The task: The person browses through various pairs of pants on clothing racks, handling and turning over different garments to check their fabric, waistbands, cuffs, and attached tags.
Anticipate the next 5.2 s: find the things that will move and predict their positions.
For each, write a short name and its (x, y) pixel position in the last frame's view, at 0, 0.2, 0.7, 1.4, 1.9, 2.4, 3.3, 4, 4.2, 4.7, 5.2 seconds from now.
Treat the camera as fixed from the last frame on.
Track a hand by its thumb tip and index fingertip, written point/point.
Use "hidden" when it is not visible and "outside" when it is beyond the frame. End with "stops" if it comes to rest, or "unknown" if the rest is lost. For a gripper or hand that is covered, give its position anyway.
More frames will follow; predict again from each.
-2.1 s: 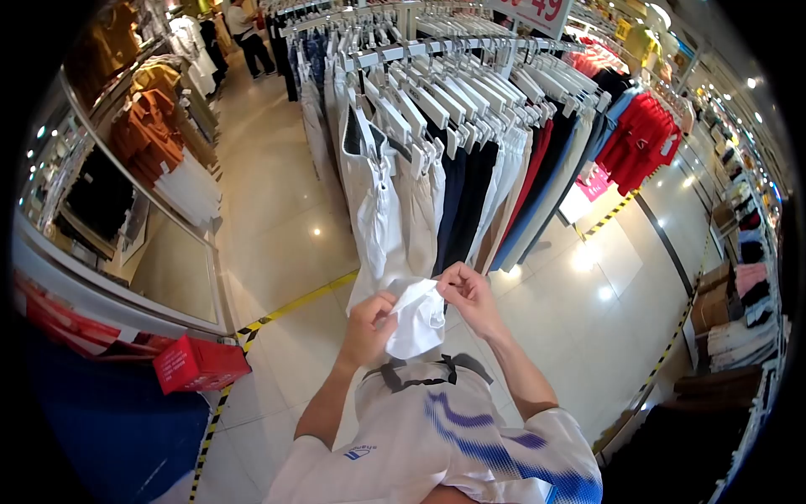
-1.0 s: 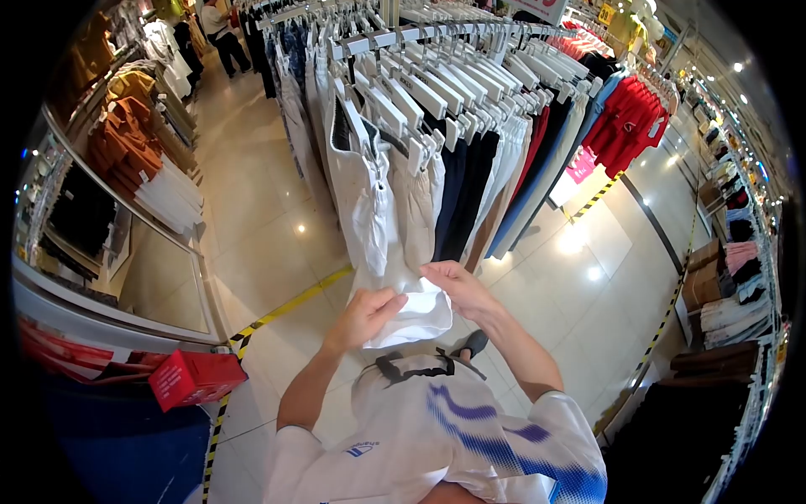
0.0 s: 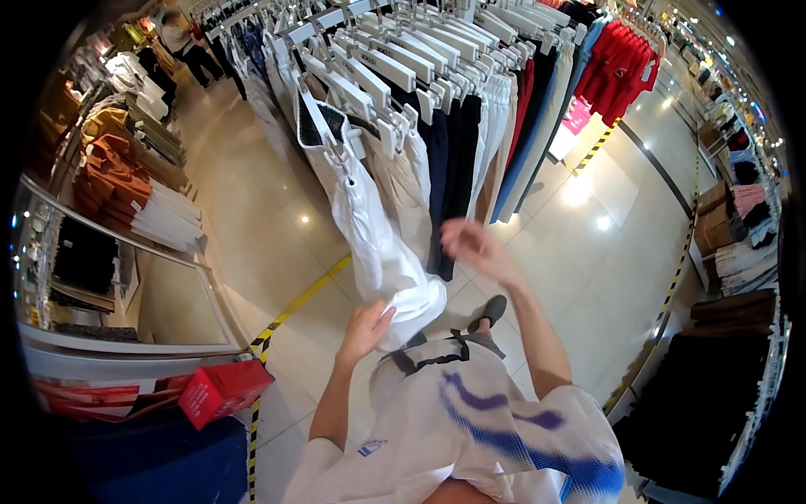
white pants with dark waist lining: (363, 220) (355, 228) (347, 212) stops
navy pants: (436, 176) (436, 176) (436, 176) (465, 205) (461, 211) (458, 196) (462, 197) (449, 197) (432, 192) (423, 185) (410, 170)
black pants: (461, 176) (461, 176) (461, 176) (461, 176) (461, 176) (461, 176) (461, 176) (461, 176) (461, 176) (460, 187) (471, 199)
left hand: (395, 310)/(383, 315) (398, 312)/(388, 311) (449, 263)/(443, 248) (439, 245)/(438, 254) (482, 271)/(489, 264) (524, 301)/(531, 280) (429, 227)/(425, 223) (426, 259)/(416, 254) (425, 256)/(421, 247) (424, 264)/(414, 257) (429, 238)/(427, 227)
right hand: (451, 249)/(446, 230) (440, 206)/(444, 189) (446, 209)/(440, 216) (521, 181)/(511, 184) (510, 215)/(495, 213) (496, 242)/(495, 217) (516, 190)/(521, 193) (456, 274)/(461, 272) (438, 298)/(442, 288) (466, 211)/(469, 208) (516, 206)/(511, 209)

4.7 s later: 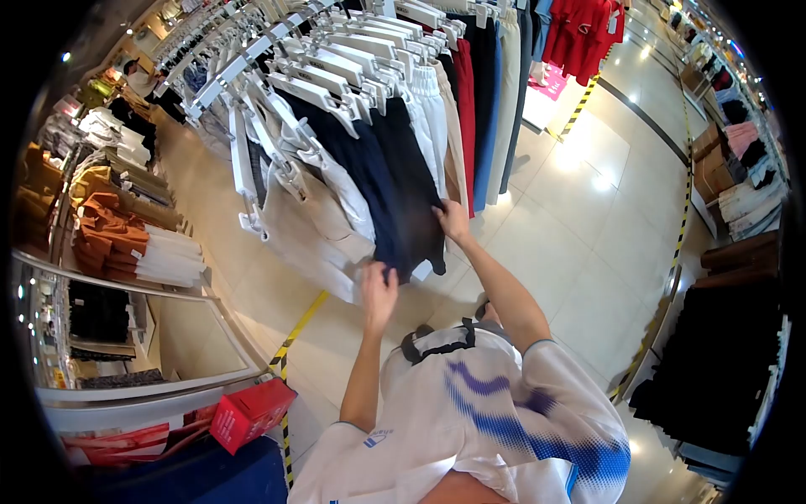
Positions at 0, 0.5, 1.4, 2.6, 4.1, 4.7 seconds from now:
navy pants: (375, 195) (363, 183) (376, 180) stops
black pants: (413, 189) (425, 200) (407, 171) (430, 170) (415, 160) (415, 160)
beige pants: (453, 151) (453, 151) (453, 151) (504, 130) (498, 126) (480, 156)
red pants: (465, 120) (465, 120) (465, 120) (465, 120) (465, 120) (489, 103)
left hand: (395, 271)/(385, 265) (399, 243)/(395, 233) (423, 219)/(412, 223) (436, 167)/(430, 166) (480, 173)/(462, 174) (438, 196)/(432, 198)
right hand: (434, 208)/(438, 204) (483, 194)/(479, 197) (431, 245)/(430, 243) (507, 136)/(506, 141) (493, 188)/(488, 182) (480, 129)/(477, 129)

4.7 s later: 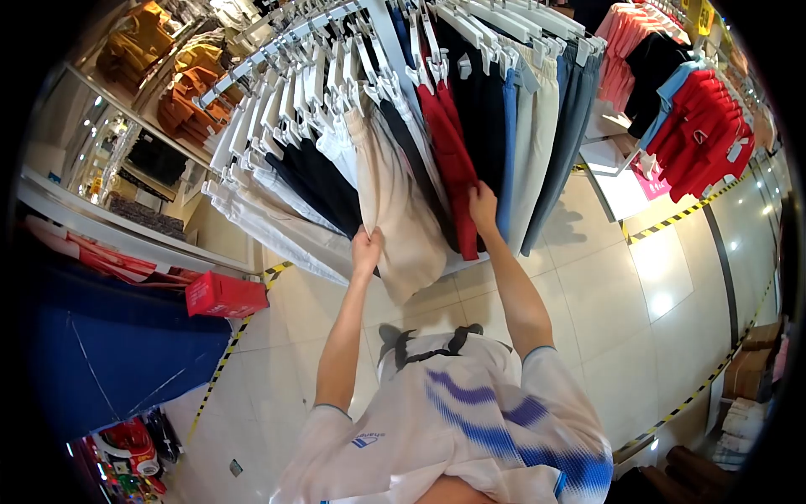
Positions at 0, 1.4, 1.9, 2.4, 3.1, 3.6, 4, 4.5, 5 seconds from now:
beige pants: (394, 214) (383, 173) stops
red pants: (453, 164) (471, 145) (446, 88) stops
charcoal pants with tag: (413, 164) (411, 159) (412, 175) (411, 178) (406, 188) (415, 191) (415, 167) (424, 182) (414, 183)
off-white lightweight pants: (422, 145) (422, 145) (422, 145) (422, 145) (453, 161) (454, 166) (427, 144) stops
left hand: (377, 227)/(377, 225) (424, 196)/(420, 203) (416, 210)/(412, 208) (412, 211)/(412, 208) (385, 208)/(383, 205) (399, 213)/(400, 214) (447, 213)/(438, 229) (459, 222)/(452, 228) (450, 223)/(440, 234)
right hand: (472, 184)/(475, 183) (537, 178)/(526, 180) (476, 191)/(488, 183) (430, 183)/(438, 172) (484, 149)/(478, 147) (476, 146)/(478, 144) (408, 106)/(402, 78) (367, 106)/(371, 75) (369, 114)/(373, 78)

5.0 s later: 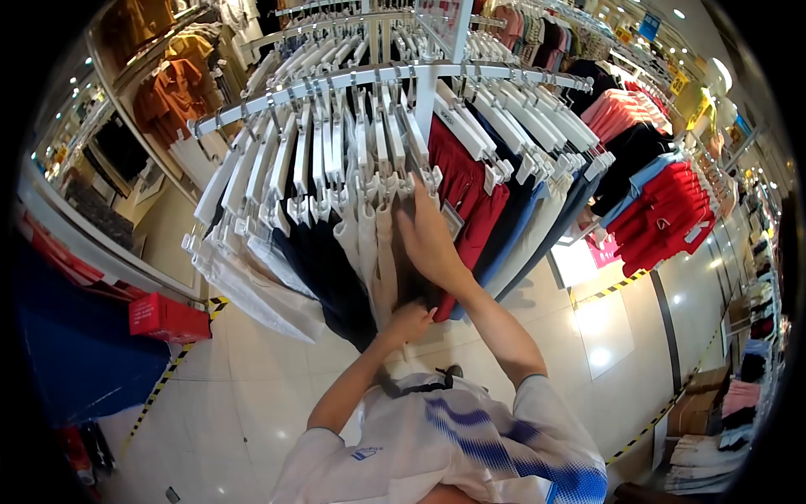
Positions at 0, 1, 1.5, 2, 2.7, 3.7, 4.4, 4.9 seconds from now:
cream pants: (535, 233) (535, 233) (525, 236) (499, 235) (511, 232) hidden hidden hidden
gray pants on white hanger: (569, 214) (567, 227) (584, 222) (581, 203) (605, 174) (585, 155) (577, 154) (555, 155)
left hand: (437, 311)/(423, 318) (538, 284)/(527, 279) (530, 209)/(524, 205) (501, 217)/(496, 220) (519, 214)/(513, 216) (592, 163)/(599, 151) (588, 162)/(594, 152) (573, 183)/(573, 190)
right hand: (404, 215)/(417, 176) (576, 207)/(581, 203) (592, 207)/(594, 209) (589, 206)/(594, 207) (596, 134)/(598, 119) (589, 127)/(591, 117) (557, 97)/(554, 82) (550, 93)/(554, 82)

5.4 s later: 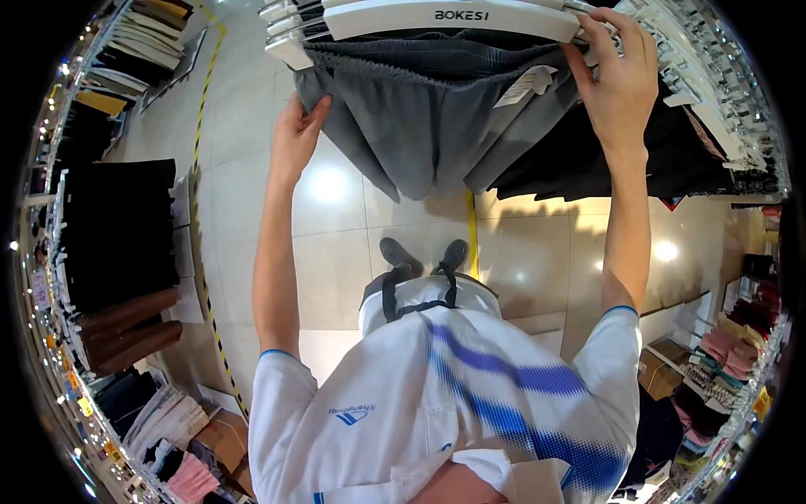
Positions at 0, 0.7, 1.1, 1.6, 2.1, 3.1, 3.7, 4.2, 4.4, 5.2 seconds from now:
gray pants on white hanger: (428, 120) (448, 129) (476, 140) (435, 120) (431, 105) (447, 117) (442, 150) (432, 140) (426, 139) (405, 151)
left hand: (328, 98)/(326, 96) (305, 99)/(312, 116) (275, 142)/(269, 128) (330, 186)/(337, 185) (314, 193)/(325, 191) (360, 246)/(361, 245) (354, 258)/(358, 251) (355, 245)/(358, 235) (343, 235)/(348, 219) (251, 176)/(275, 160)
right hand: (574, 36)/(583, 9) (604, 38)/(621, 26) (640, 43)/(667, 27) unknown

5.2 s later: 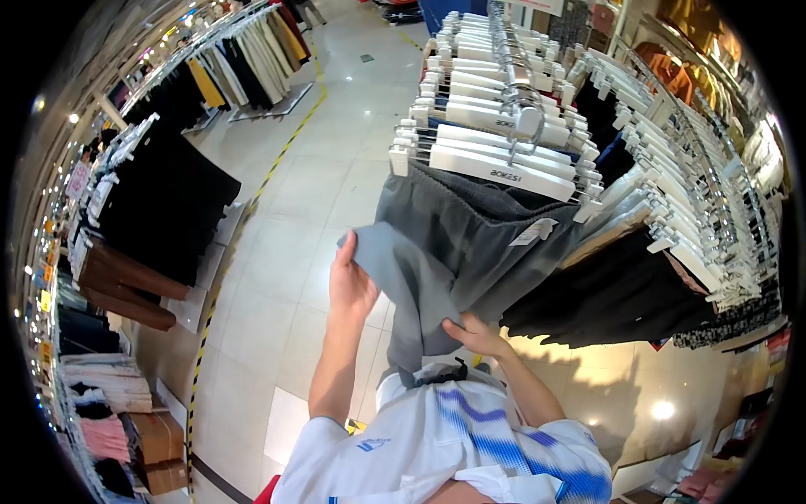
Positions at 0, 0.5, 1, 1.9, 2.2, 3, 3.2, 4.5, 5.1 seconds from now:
gray pants on white hanger: (453, 258) (455, 249) (440, 253) (437, 256) (438, 250) (424, 264) (429, 264) (462, 244) (461, 244)
left hand: (354, 231)/(374, 229) (414, 313)/(386, 283) (340, 281)/(338, 274) (353, 272)/(345, 265) (354, 271)/(348, 262) (314, 258)/(308, 254) (314, 254)/(309, 250) (404, 310)/(403, 308) (354, 305)/(348, 306)
right hand: (442, 325)/(440, 309) (461, 247)/(441, 245) (469, 247)/(464, 252) (383, 322)/(377, 293) (403, 284)/(399, 275) (447, 222)/(429, 227) (451, 227)/(433, 232) (421, 218)/(413, 218) (429, 222)/(423, 224)

